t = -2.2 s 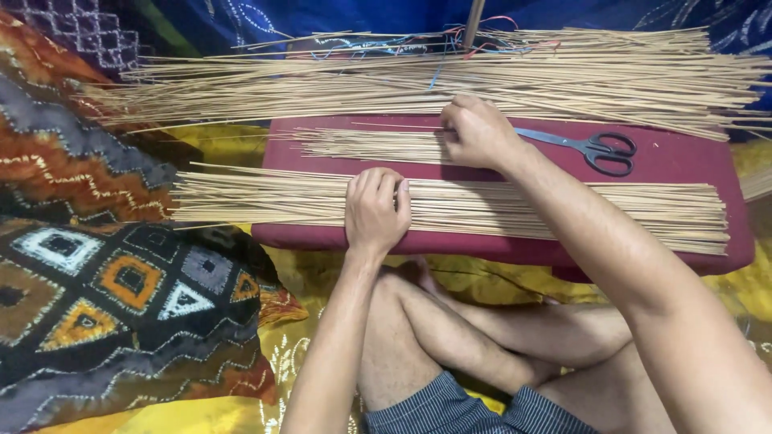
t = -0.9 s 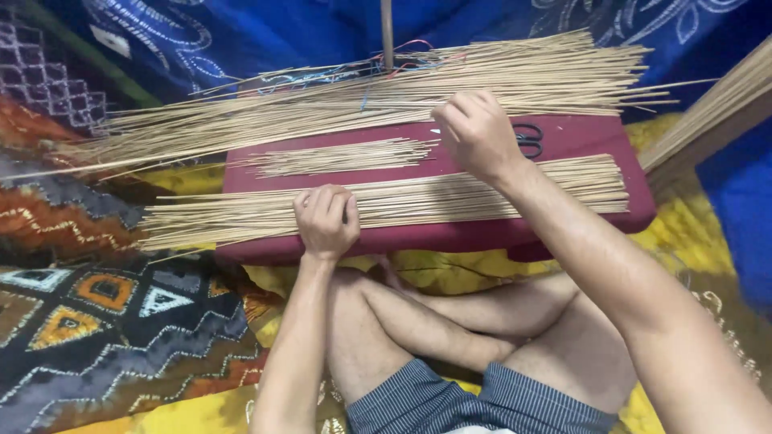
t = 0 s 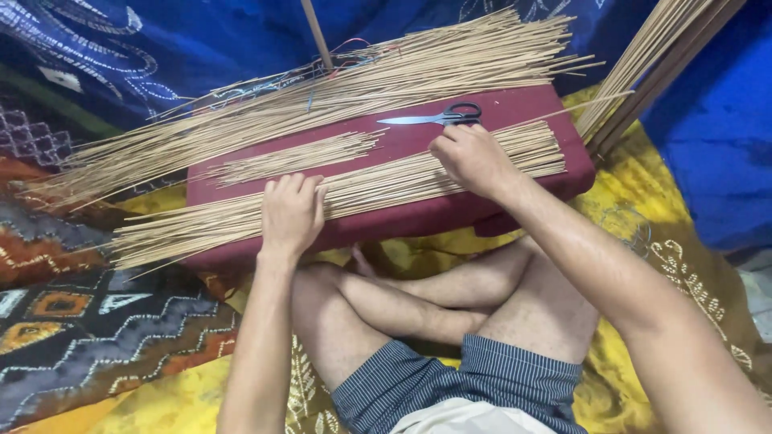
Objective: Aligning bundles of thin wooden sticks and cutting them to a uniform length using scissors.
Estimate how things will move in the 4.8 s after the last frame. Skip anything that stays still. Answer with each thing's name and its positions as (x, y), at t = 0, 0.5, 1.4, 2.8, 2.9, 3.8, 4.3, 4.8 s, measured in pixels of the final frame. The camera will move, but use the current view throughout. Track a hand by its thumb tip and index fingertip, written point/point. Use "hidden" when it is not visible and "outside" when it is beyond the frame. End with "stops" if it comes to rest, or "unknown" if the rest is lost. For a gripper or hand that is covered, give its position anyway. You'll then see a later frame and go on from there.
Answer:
long thin wooden stick: (344, 177) (300, 196) (317, 189) (309, 196) (306, 198) (310, 200) (320, 209) (356, 198)
thin trimmed wooden stick: hidden hidden hidden (343, 193) (341, 194) (344, 196) (358, 201) (420, 191)
left hand: (326, 188)/(322, 180) (360, 181)/(361, 180) (428, 159)/(427, 159) (420, 181)/(422, 174) (421, 181)/(424, 178) (426, 178)/(428, 183) (432, 192)/(435, 193) (392, 198)/(391, 199)
right hand: (437, 153)/(440, 151) (476, 157)/(474, 154) (552, 136)/(546, 133) (560, 151)/(567, 141) (558, 158)/(566, 147) (568, 159)/(584, 142) (470, 187)/(465, 188) (484, 191)/(485, 189)

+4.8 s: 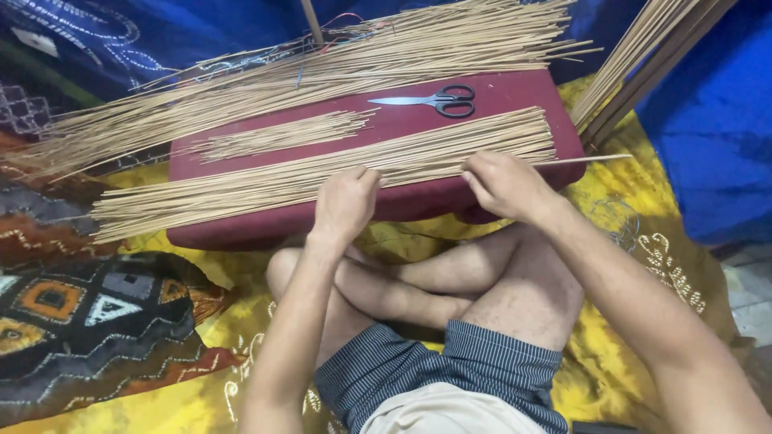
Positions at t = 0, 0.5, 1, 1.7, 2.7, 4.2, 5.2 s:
black-handled scissors: (429, 101) (429, 101) (429, 101) (429, 101) (429, 101) (412, 134) (378, 138)
long thin wooden stick: (338, 182) (393, 182) (458, 196) (454, 207) (461, 207) (432, 195) (430, 196)
thin trimmed wooden stick: (404, 176) (477, 173) (555, 205) (550, 231) (558, 256) (519, 246) (510, 238)
left hand: (375, 183)/(374, 183) (364, 190)/(362, 184) (391, 198)/(390, 197) (391, 197)/(390, 199) (366, 169)/(377, 153) (370, 156)/(381, 147) (376, 157)/(384, 151)
right hand: (470, 177)/(471, 175) (480, 180)/(474, 177) (420, 201)/(415, 197) (415, 203)/(407, 197) (427, 194)/(420, 200) (421, 166)/(456, 141) (404, 137)/(424, 118)

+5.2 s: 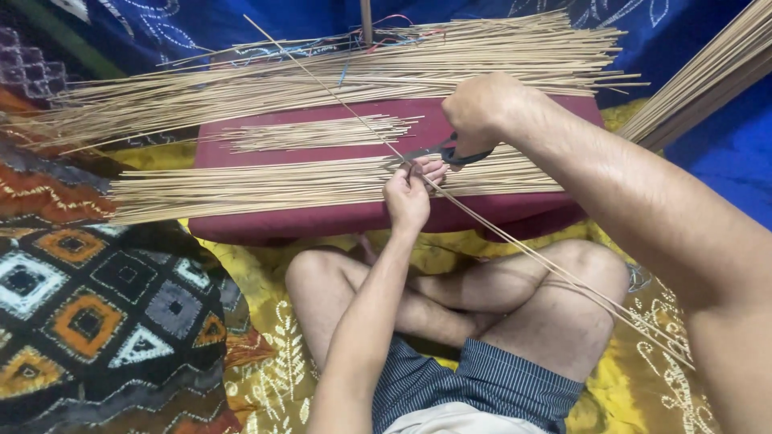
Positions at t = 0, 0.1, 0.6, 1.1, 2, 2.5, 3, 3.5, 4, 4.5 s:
black-handled scissors: (437, 151) (437, 150) (433, 155) (441, 134) (471, 113) stops
long thin wooden stick: (470, 213) (473, 214) (473, 213) (552, 269) (574, 256) (547, 235) (614, 211) (512, 191) (452, 199) (368, 203)
thin trimmed wooden stick: (552, 266) (552, 269) (553, 269) (552, 272) (574, 259) (547, 237) (614, 216) (512, 195) (452, 201) (368, 206)
left hand: (419, 167)/(428, 162) (419, 166)/(429, 161) (424, 167)/(433, 164) (420, 167)/(431, 163) (408, 164)/(420, 156) (339, 148)/(348, 137) (436, 202)/(436, 187) (374, 198)/(373, 199) (418, 200)/(419, 195) (429, 203)/(423, 191)
right hand: (464, 153)/(486, 135) (463, 163)/(485, 138) (446, 165)/(487, 145) (462, 158)/(483, 129) (457, 192)/(454, 181) (493, 216)/(488, 226) (473, 206)/(466, 203) (511, 196)/(509, 192) (476, 201)/(480, 198) (496, 196)/(500, 194)

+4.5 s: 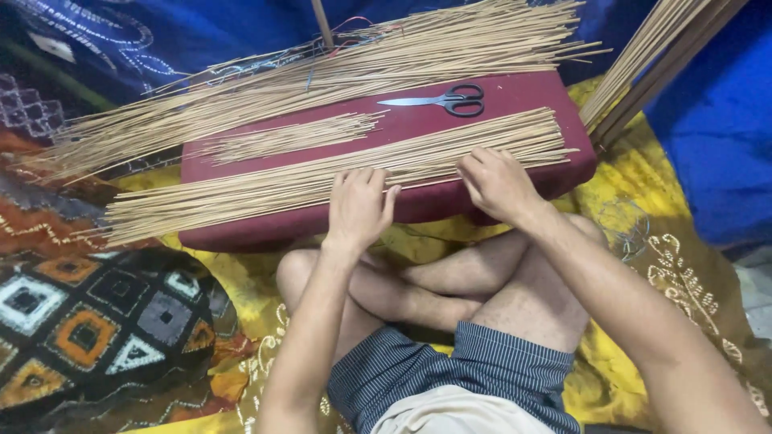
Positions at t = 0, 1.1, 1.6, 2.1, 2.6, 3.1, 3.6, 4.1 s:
left hand: (395, 189)/(389, 178) (407, 152)/(404, 152) (401, 150)/(395, 149) (402, 150)/(401, 142) (403, 151)/(407, 145) (403, 153)/(407, 147) (402, 151)/(406, 146) (412, 158)/(406, 143)
right hand: (461, 175)/(466, 173) (563, 122)/(575, 111) (548, 118)/(560, 109) (559, 124)/(559, 114) (563, 124)/(560, 116) (563, 126)/(563, 119) (563, 175)/(569, 159) (567, 155)/(568, 151)

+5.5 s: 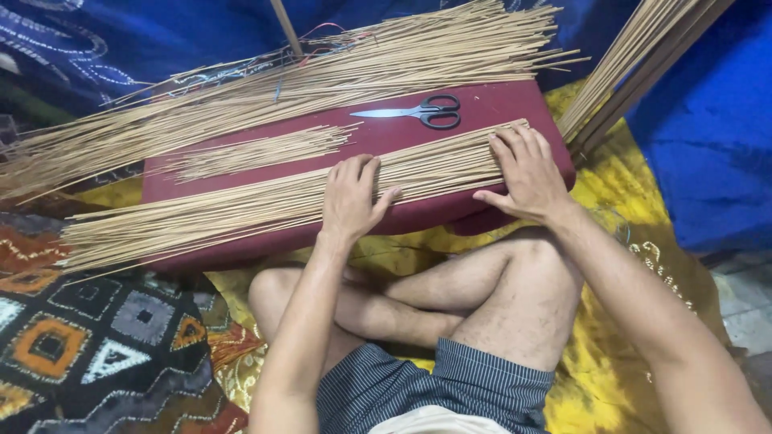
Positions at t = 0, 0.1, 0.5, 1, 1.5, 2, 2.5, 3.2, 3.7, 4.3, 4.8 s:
long thin wooden stick: hidden hidden hidden hidden hidden hidden hidden (282, 92) (294, 152) (283, 199) (274, 204)
left hand: (397, 191)/(378, 160) (397, 194)/(379, 163) (367, 217)/(345, 164) (356, 206)/(343, 169) (354, 209)/(339, 168) (353, 209)/(336, 166) (293, 153)/(281, 139) (287, 143)/(278, 132) (342, 150)/(336, 127) (302, 186)/(302, 185) (358, 179)/(358, 180)
right hand: (474, 194)/(489, 135) (466, 193)/(479, 129) (470, 184)/(472, 133) (472, 184)/(469, 139) (469, 180)/(467, 130) (462, 180)/(460, 125) (357, 116)/(360, 109) (337, 83)/(340, 83) (378, 133)/(380, 132) (456, 159)/(453, 154) (448, 170)/(443, 164)

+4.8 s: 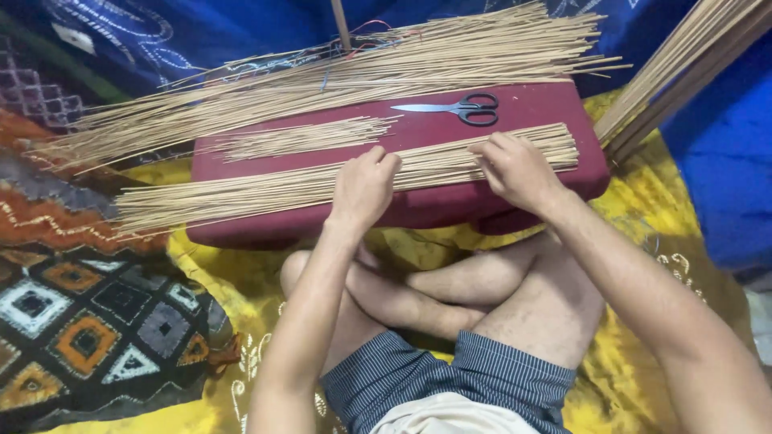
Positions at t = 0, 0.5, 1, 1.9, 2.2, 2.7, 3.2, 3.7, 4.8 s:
long thin wooden stick: (311, 184) (301, 190) (303, 190) (291, 197) (304, 206) (307, 207) (306, 206) (312, 202) (298, 204)
left hand: (393, 165)/(393, 166) (405, 174)/(400, 167) (403, 173)/(400, 168) (385, 172)/(386, 172) (394, 177)/(391, 186) (392, 180)/(389, 191) (400, 176)/(398, 188) (408, 175)/(405, 188) (409, 180)/(409, 186)
right hand: (481, 161)/(477, 155) (540, 154)/(538, 148) (541, 161)/(539, 156) (514, 147)/(511, 139) (522, 141)/(531, 128) (519, 148)/(520, 128) (528, 148)/(534, 126) (536, 144)/(539, 125) (524, 151)/(543, 120)

